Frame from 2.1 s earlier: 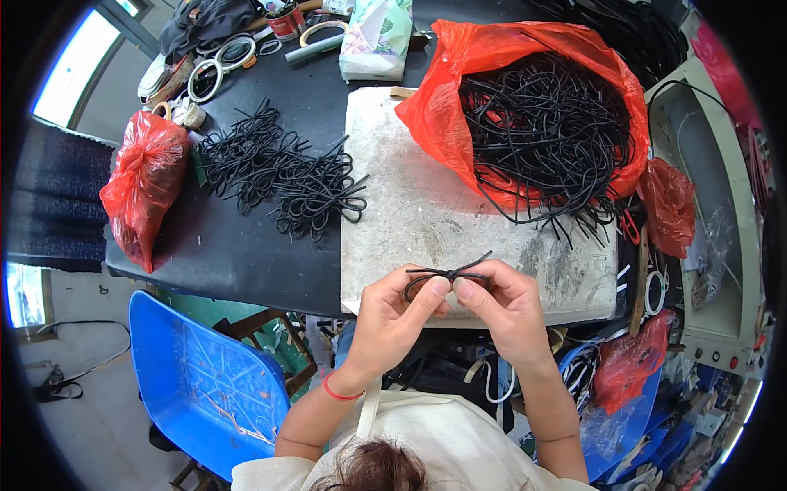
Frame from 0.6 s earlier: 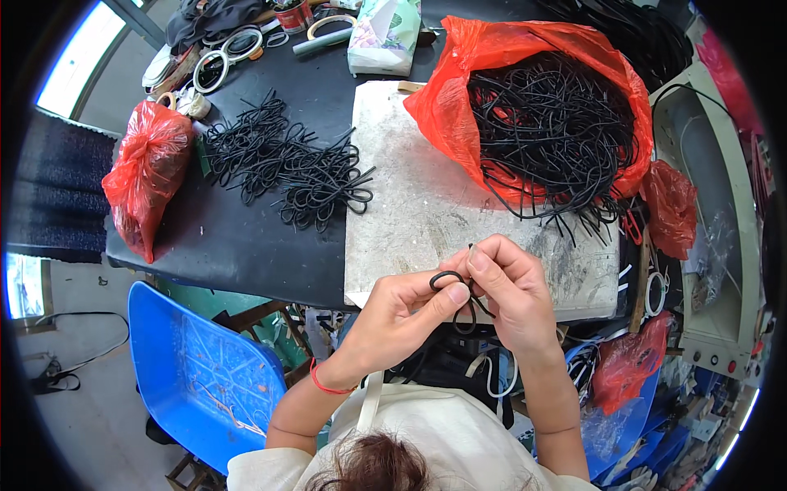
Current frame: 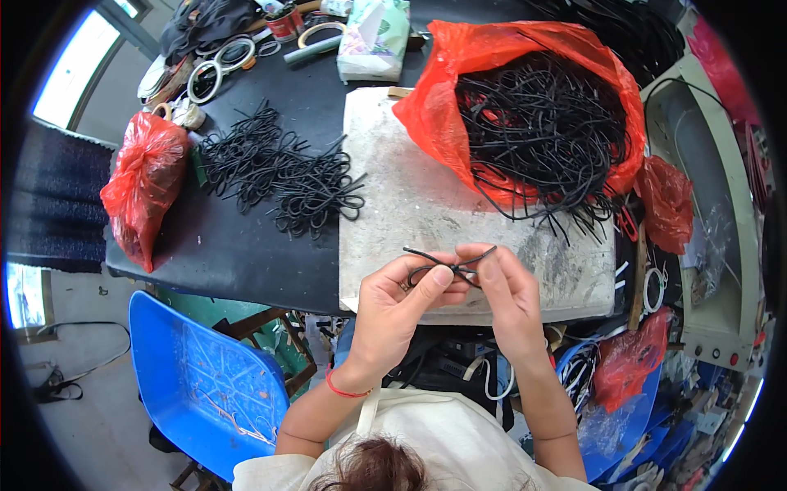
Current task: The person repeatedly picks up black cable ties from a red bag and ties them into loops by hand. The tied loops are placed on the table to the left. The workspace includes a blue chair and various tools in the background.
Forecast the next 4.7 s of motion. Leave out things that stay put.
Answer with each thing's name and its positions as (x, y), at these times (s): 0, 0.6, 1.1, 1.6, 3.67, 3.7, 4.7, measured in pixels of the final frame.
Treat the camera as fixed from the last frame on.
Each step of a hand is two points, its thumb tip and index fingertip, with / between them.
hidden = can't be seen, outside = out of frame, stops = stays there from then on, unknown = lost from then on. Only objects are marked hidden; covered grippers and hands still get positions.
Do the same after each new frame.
black cord: (454, 268) (468, 277) (457, 268) (297, 190) hidden hidden hidden
left hand: (441, 271)/(453, 258) (455, 283)/(461, 273) (423, 254)/(447, 259) (311, 189)/(302, 179) (439, 262)/(454, 266) (439, 264)/(453, 266) (435, 271)/(447, 250)
right hand: (477, 261)/(463, 259) (481, 252)/(479, 261) (485, 252)/(466, 270) (503, 183)/(507, 172) (469, 277)/(463, 260) (469, 278)/(464, 261) (469, 281)/(462, 267)

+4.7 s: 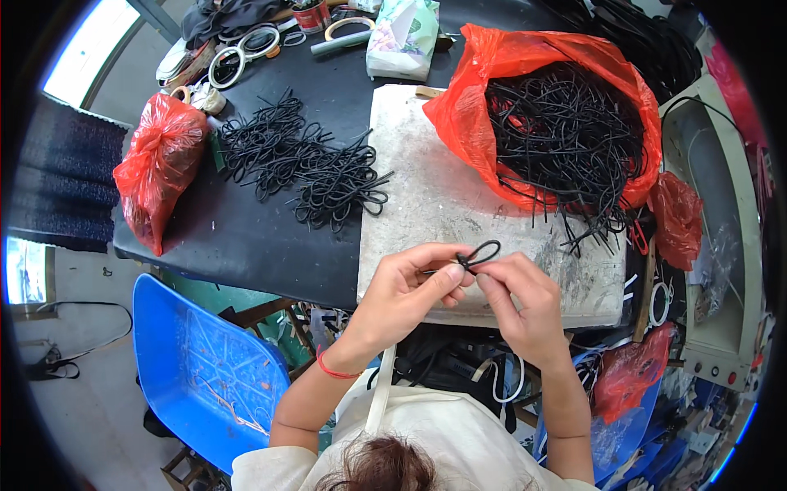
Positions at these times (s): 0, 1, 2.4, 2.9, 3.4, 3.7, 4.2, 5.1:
black cord: (465, 263) (478, 288) (477, 280) (484, 280) (487, 283) (484, 280) (478, 273) (467, 256)
left hand: (456, 270)/(468, 250) (469, 297)/(460, 255) (473, 290)/(476, 270) (476, 295)/(477, 271) (476, 295)/(478, 282) (473, 292)/(473, 280) (467, 279)/(467, 267) (466, 261)/(472, 251)
right hand: (487, 282)/(482, 268) (484, 261)/(482, 264) (492, 255)/(486, 264) (487, 253)/(489, 266) (486, 249)/(491, 264) (480, 242)/(482, 258) (486, 265)/(483, 270) (477, 281)/(473, 279)

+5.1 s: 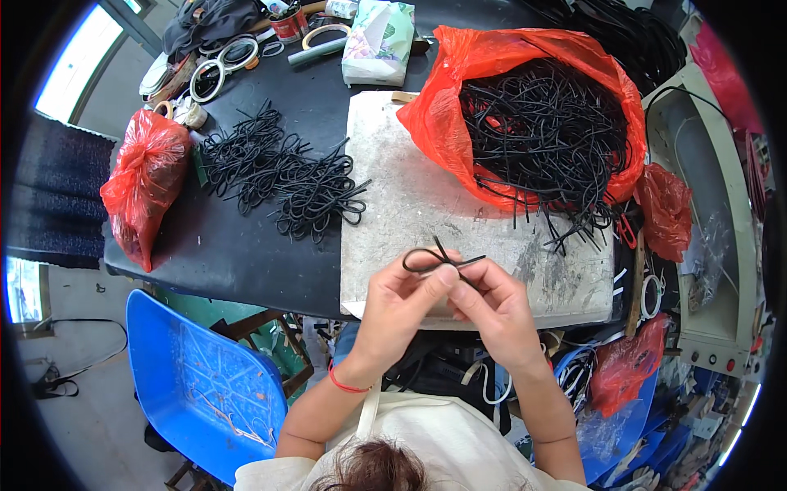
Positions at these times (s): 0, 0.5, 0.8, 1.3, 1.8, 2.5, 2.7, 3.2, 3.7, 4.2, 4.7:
black cord: (446, 261) (459, 283) (449, 271) (458, 271) (456, 275) (476, 287) (467, 284) (461, 267) (446, 272) (431, 270) hidden
left hand: (445, 267)/(451, 256) (450, 285)/(461, 291) (440, 273)/(454, 271) (451, 280)/(451, 276) (453, 283)/(451, 281) (469, 296)/(471, 293) (467, 292)/(464, 298) (445, 277)/(454, 278) (422, 277)/(416, 268) (396, 265)/(395, 251) (443, 247)/(461, 227)
right hand: (457, 286)/(454, 284) (467, 264)/(458, 265) (474, 249)/(469, 249) (467, 279)/(465, 272) (469, 274)/(464, 277) (478, 265)/(483, 277) (472, 271)/(480, 288) (486, 249)/(478, 269) (472, 268)/(474, 264) (487, 266)/(488, 260) (514, 201)/(520, 183)

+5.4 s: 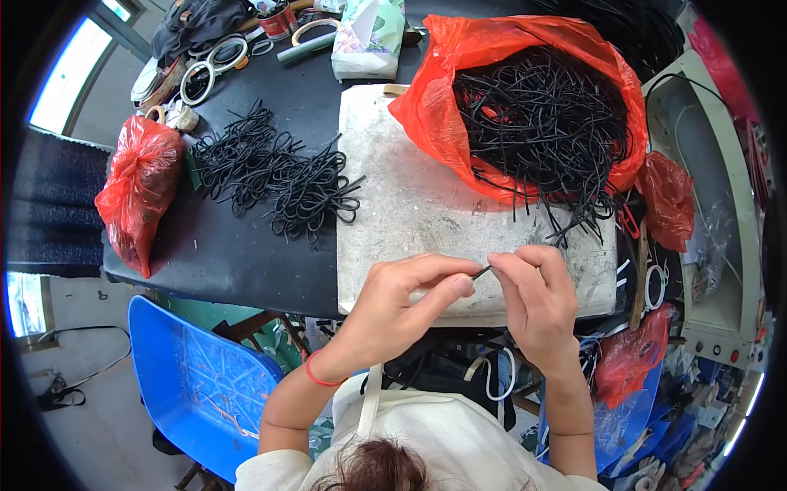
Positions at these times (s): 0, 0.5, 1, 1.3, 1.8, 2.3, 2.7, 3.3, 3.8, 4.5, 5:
black cord: (480, 273) (466, 228) (416, 241) (444, 260) (435, 261) (444, 267) (442, 270) (444, 268) (450, 264) (471, 286) (460, 291)
left hand: (460, 287)/(471, 264) (443, 276)/(452, 274) (418, 241)/(429, 245) (435, 261)/(446, 267) (429, 274)/(428, 273) (432, 276)/(442, 261) (432, 278)/(442, 262) (441, 279)/(440, 262) (439, 276)/(437, 261) (467, 308)/(456, 265) (456, 303)/(453, 291)
right hand: (500, 273)/(498, 257) (493, 244)/(498, 229) (467, 274)/(467, 253) (467, 271)/(466, 255) (477, 285)/(471, 273) (461, 284)/(456, 272) (449, 305)/(441, 288) (451, 271)/(458, 257) (448, 275)/(457, 247) (467, 248)/(470, 261) (486, 261)/(482, 274)

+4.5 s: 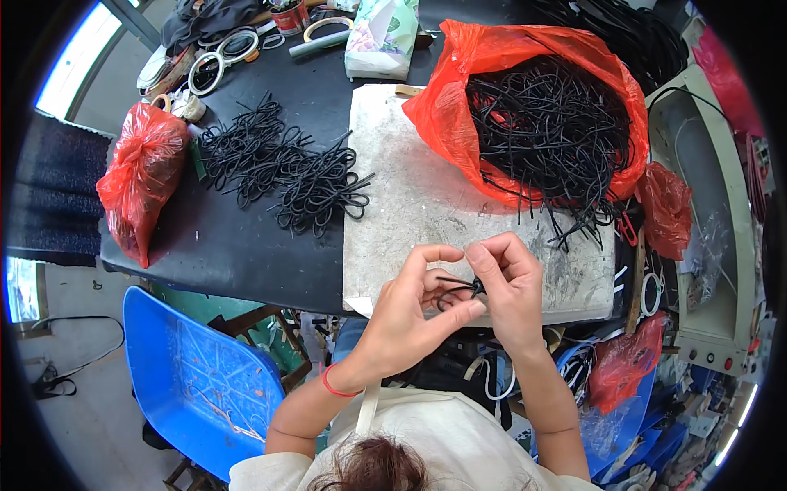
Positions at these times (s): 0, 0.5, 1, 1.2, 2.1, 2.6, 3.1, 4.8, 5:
black cord: (476, 286) (466, 290) (474, 287) (474, 279) (464, 262) (475, 267) (479, 273) (467, 241) (474, 262)
left hand: (471, 307)/(462, 265) (461, 302)/(458, 290) (468, 306)/(466, 304) (464, 297)/(468, 288) (460, 261)/(463, 279) (469, 272)/(470, 273) (471, 279)/(472, 278) (451, 241)/(459, 238) (468, 271)/(467, 266)
right hand: (473, 248)/(475, 261) (492, 261)/(487, 274) (478, 261)/(487, 283) (480, 243)/(485, 262) (473, 279)/(468, 264) (488, 253)/(485, 257) (494, 255)/(489, 262) (502, 238)/(484, 238) (480, 256)/(479, 262)

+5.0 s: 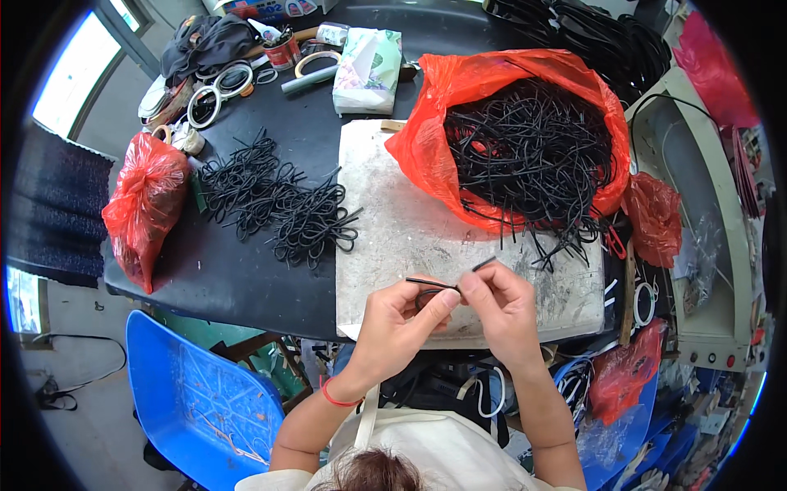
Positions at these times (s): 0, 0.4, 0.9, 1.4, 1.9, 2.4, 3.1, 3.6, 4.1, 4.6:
black cord: (456, 288) (449, 279) (449, 284) (402, 278) hidden hidden hidden hidden hidden hidden
black cord: hidden hidden hidden hidden (471, 225) (437, 307) (421, 273) (400, 282) (419, 281) (428, 291)
left hand: (450, 297)/(450, 292) (444, 289)/(444, 282) (441, 289)/(443, 294) (394, 283)/(397, 281) (413, 263)/(411, 245) (403, 316)/(413, 310) (417, 284)/(426, 271) (398, 271)/(409, 273) (416, 293)/(423, 293) (421, 301)/(428, 283)
right hand: (461, 283)/(461, 288) (457, 284)/(457, 281) (460, 291)/(455, 287) (471, 258)/(473, 262) (471, 264)/(478, 249) (467, 306)/(463, 292) (439, 291)/(440, 276) (456, 302)/(448, 285) (465, 307)/(458, 287) (449, 311)/(443, 298)

